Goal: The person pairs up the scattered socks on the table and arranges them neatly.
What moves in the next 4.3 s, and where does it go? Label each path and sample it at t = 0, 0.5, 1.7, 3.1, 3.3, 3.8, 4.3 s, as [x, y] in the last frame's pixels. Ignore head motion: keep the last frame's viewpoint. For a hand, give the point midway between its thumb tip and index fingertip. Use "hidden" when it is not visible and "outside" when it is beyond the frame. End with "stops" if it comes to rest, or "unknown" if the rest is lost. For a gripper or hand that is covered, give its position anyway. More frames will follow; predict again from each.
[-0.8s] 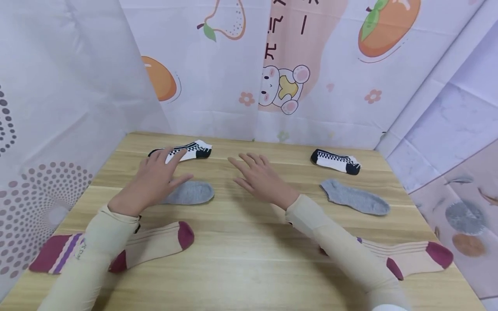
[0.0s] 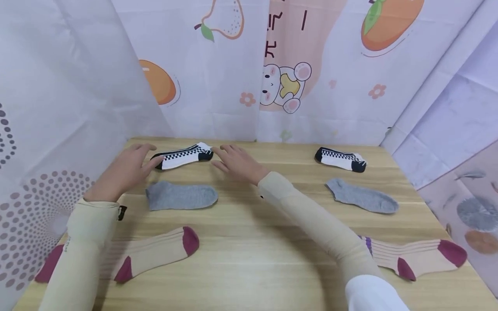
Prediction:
black and white checkered sock: [182, 157] [180, 157] [183, 157] [232, 162] [242, 167] [262, 186] [275, 205]
left hand: [156, 153] [149, 155] [151, 167] [195, 171] [202, 175] [220, 192] [237, 209]
right hand: [208, 155] [201, 147] [212, 152] [261, 158] [270, 162] [294, 183] [306, 202]

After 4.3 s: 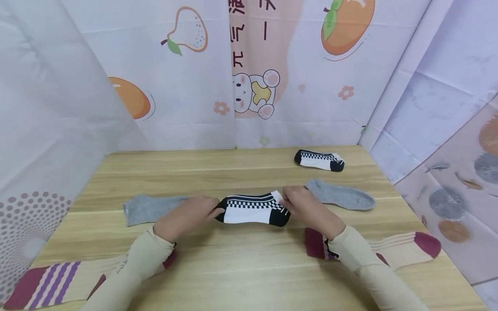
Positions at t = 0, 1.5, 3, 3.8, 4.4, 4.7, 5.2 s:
black and white checkered sock: [251, 210] [254, 222] stops
left hand: [213, 217] [217, 215] [272, 174] [296, 157] [296, 157] [292, 160] [289, 159]
right hand: [282, 204] [285, 201] [334, 174] [342, 156] [338, 161] stops

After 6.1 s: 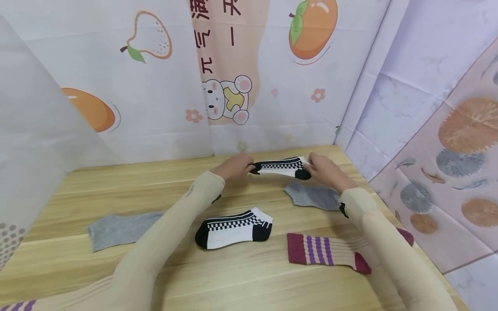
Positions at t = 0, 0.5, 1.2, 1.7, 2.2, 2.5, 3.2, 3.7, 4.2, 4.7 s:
black and white checkered sock: [280, 168] [265, 176] [244, 197] [237, 213] [235, 224] [234, 227] [232, 227] [233, 226] [233, 218] [232, 208]
left hand: [250, 170] [233, 180] [207, 205] [201, 222] [202, 232] [202, 235] [227, 251] [227, 253] [227, 243] [226, 229]
right hand: [306, 166] [293, 175] [274, 193] [268, 208] [263, 216] [261, 217] [246, 238] [247, 242] [249, 233] [248, 222]

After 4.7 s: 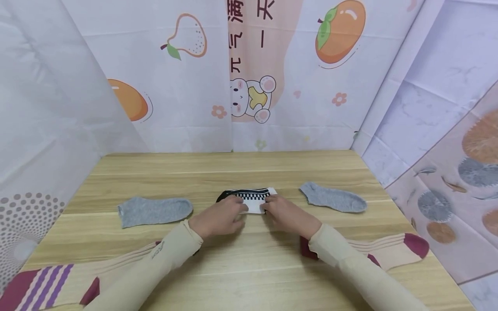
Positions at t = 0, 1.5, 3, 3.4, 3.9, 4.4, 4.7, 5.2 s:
black and white checkered sock: [251, 200] [249, 163] [247, 159] stops
left hand: [243, 219] [242, 171] [243, 209] [217, 211] [166, 195] [136, 192] [128, 202] [125, 211]
right hand: [264, 214] [258, 171] [254, 192] [237, 194] [201, 198] [178, 202] [180, 216] [184, 217]

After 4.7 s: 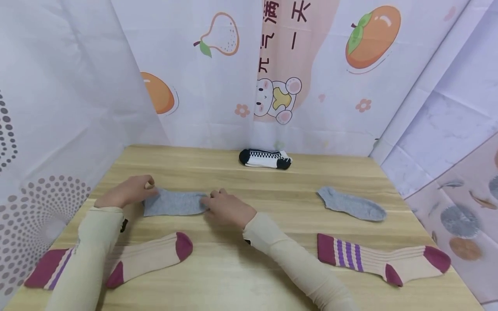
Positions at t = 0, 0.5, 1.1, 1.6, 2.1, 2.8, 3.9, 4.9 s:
gray ankle sock: [176, 203] [178, 207] [192, 197] [225, 197] [257, 201] [282, 207] [280, 216] [293, 217]
left hand: [151, 191] [148, 200] [155, 194] [183, 192] [211, 196] [238, 203] [242, 204] [289, 195]
right hand: [200, 209] [204, 210] [223, 202] [254, 203] [281, 207] [304, 209] [298, 213] [343, 196]

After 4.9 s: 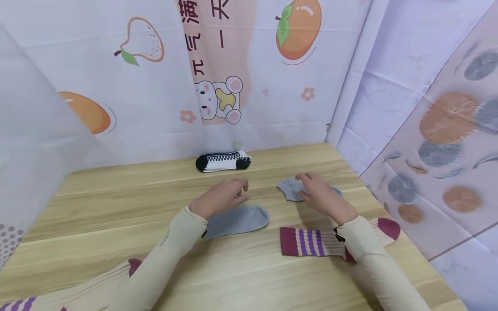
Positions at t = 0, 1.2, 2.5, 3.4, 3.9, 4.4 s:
gray ankle sock: [299, 189] [312, 191] [305, 190] [295, 188] [287, 188] [276, 190]
left hand: [245, 196] [283, 184] [273, 187] [260, 186] [252, 187] [239, 191]
right hand: [298, 187] [329, 188] [332, 191] [321, 189] [315, 188] [303, 189]

